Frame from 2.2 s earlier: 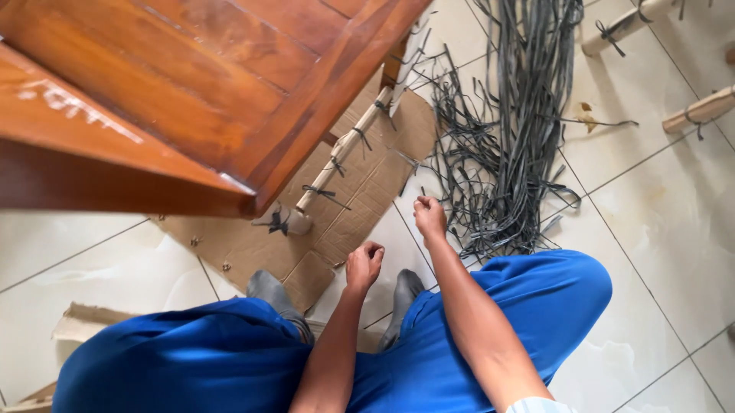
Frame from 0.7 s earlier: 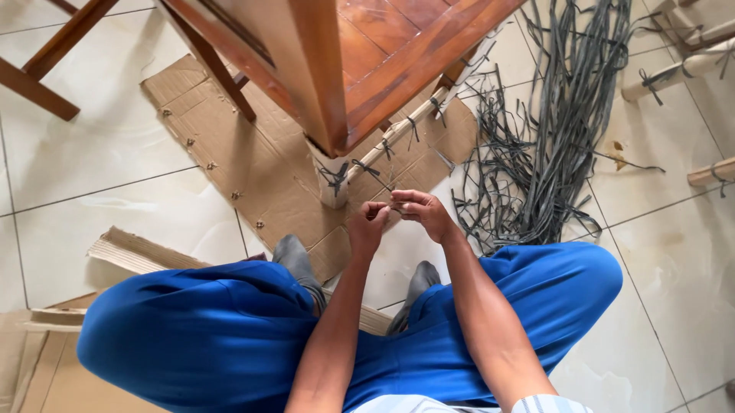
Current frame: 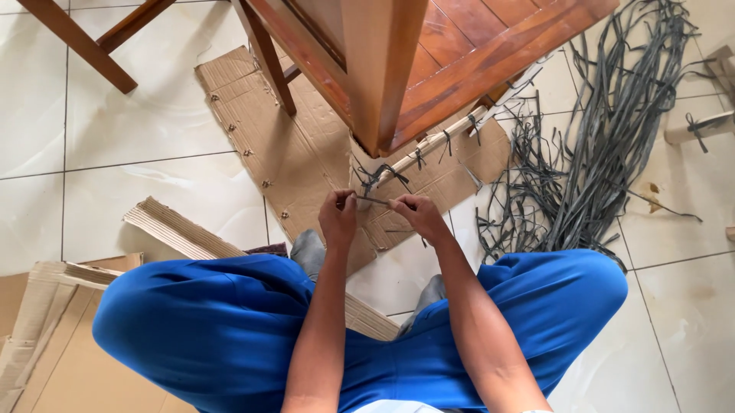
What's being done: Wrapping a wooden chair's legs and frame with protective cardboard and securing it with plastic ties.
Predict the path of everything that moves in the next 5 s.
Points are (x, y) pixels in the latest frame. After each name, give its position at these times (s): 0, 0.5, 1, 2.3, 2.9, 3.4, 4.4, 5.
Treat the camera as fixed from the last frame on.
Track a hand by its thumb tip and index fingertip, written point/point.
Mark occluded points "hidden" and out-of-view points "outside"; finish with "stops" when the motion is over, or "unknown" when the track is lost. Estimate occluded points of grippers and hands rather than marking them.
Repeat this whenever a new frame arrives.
black plastic tie strip: (374, 201) (375, 202) (375, 195) (350, 176) (353, 187) (355, 187) (364, 192) (364, 193)
left hand: (353, 197)/(352, 193) (365, 201)/(363, 196) (356, 192)/(354, 187) (315, 176)/(320, 171) (313, 188)/(318, 184) (337, 190)/(333, 193) (360, 190)/(359, 192) (364, 198)/(363, 198)
right hand: (392, 205)/(392, 212) (383, 208)/(380, 207) (383, 198)/(386, 203) (370, 177)/(372, 184) (378, 193)/(375, 197) (372, 196)/(372, 200) (368, 199)/(368, 204) (367, 204)/(366, 204)

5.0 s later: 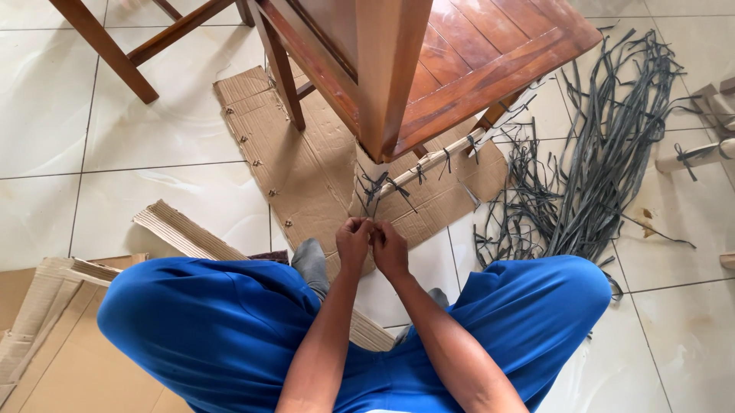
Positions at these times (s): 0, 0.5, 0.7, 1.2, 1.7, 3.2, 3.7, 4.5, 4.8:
left hand: (372, 223)/(370, 223) (373, 224)/(369, 222) (372, 229)/(370, 224) (366, 234)/(370, 226) (358, 223)/(361, 219) (364, 218)/(361, 215) (362, 216)/(361, 222) (350, 211)/(351, 218) (359, 217)/(360, 223)
right hand: (374, 229)/(373, 230) (374, 232)/(373, 228) (375, 219)/(376, 218) (373, 216)/(378, 216) (371, 226)/(367, 222) (369, 225)/(366, 221) (369, 228)/(367, 223) (380, 224)/(377, 219) (381, 222)/(377, 217)

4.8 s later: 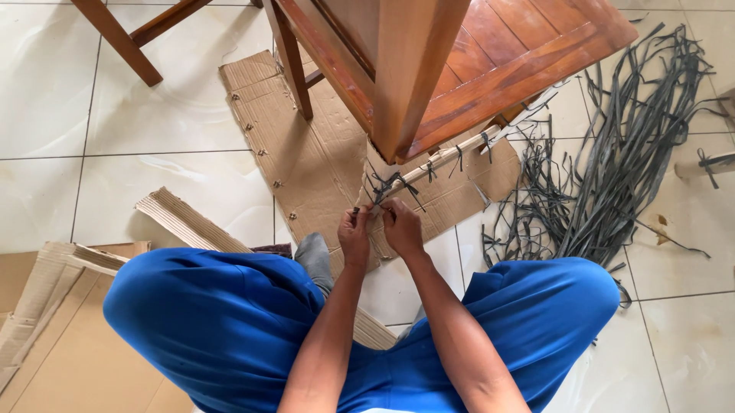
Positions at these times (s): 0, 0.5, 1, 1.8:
left hand: (364, 206)/(366, 212) (355, 195)/(357, 202) (357, 189)/(357, 194) (371, 196)/(369, 195)

